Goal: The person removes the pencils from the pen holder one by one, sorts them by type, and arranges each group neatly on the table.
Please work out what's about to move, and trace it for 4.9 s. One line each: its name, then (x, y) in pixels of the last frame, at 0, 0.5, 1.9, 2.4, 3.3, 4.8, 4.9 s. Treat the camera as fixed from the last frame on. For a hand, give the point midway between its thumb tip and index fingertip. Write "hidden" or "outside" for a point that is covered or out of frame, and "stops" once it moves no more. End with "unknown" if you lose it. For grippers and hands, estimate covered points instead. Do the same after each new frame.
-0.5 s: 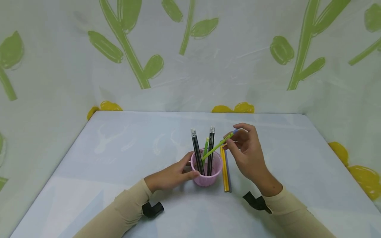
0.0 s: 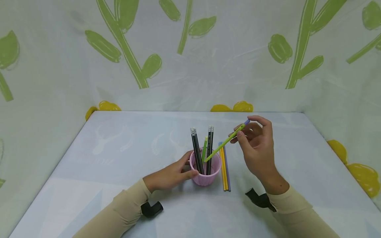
lime green pencil with purple eraser: (227, 141) (233, 138) (232, 152) (231, 158) (231, 166) stops
right hand: (242, 125) (249, 122) (233, 128) (228, 137) (226, 145) stops

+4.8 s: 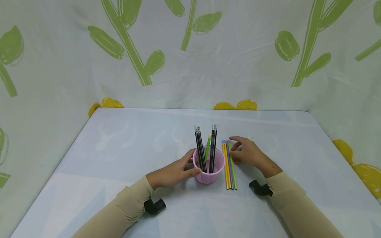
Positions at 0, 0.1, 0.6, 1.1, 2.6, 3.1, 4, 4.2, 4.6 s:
green pencil with black tip: (208, 148) (208, 148) (208, 148) (208, 148) (208, 148) (209, 149) (211, 155) stops
right hand: (228, 145) (228, 145) (226, 140) (218, 143) (210, 147) (211, 147) (212, 149) stops

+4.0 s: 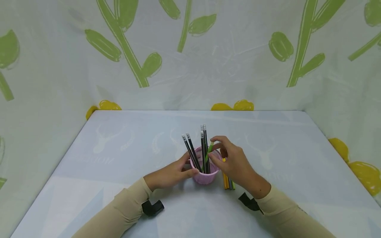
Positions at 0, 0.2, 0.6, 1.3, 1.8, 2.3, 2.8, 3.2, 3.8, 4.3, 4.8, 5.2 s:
green pencil with black tip: (208, 155) (208, 155) (209, 155) (222, 145) (229, 142) (239, 139) (236, 142) (235, 146) (232, 154) (233, 159) (232, 162) (232, 162)
right hand: (209, 149) (209, 150) (211, 149) (230, 134) (237, 127) (247, 122) (237, 122) (233, 127) (230, 136) (229, 142) (227, 146) (227, 146)

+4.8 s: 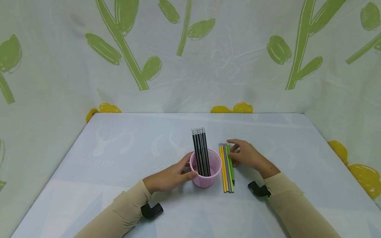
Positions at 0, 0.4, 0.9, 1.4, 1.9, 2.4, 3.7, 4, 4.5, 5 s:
green pencil with black tip: (231, 164) (231, 164) (231, 165) (229, 151) stops
left hand: (198, 162) (198, 162) (198, 161) (198, 162) (199, 162) (199, 162) (195, 153) (191, 136) (192, 141) (191, 141)
right hand: (226, 148) (226, 148) (226, 148) (225, 148) (223, 146) (215, 146) (208, 165) stops

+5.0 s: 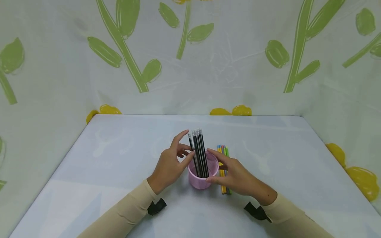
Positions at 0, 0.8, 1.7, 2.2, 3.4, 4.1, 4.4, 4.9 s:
black striped pencil: (194, 155) (193, 155) (185, 149) (182, 148) (176, 159) (179, 166) stops
left hand: (190, 142) (190, 142) (179, 132) (172, 129) (174, 136) (181, 145) (181, 149) (181, 149)

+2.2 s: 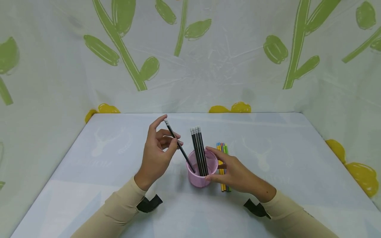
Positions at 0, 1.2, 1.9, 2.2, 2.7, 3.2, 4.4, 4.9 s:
black striped pencil: (180, 146) (176, 156) (178, 164) (176, 166) (177, 167) (176, 166) (174, 177) (174, 177)
left hand: (170, 128) (172, 134) (180, 144) (180, 147) (180, 148) (179, 147) (194, 131) (196, 133)

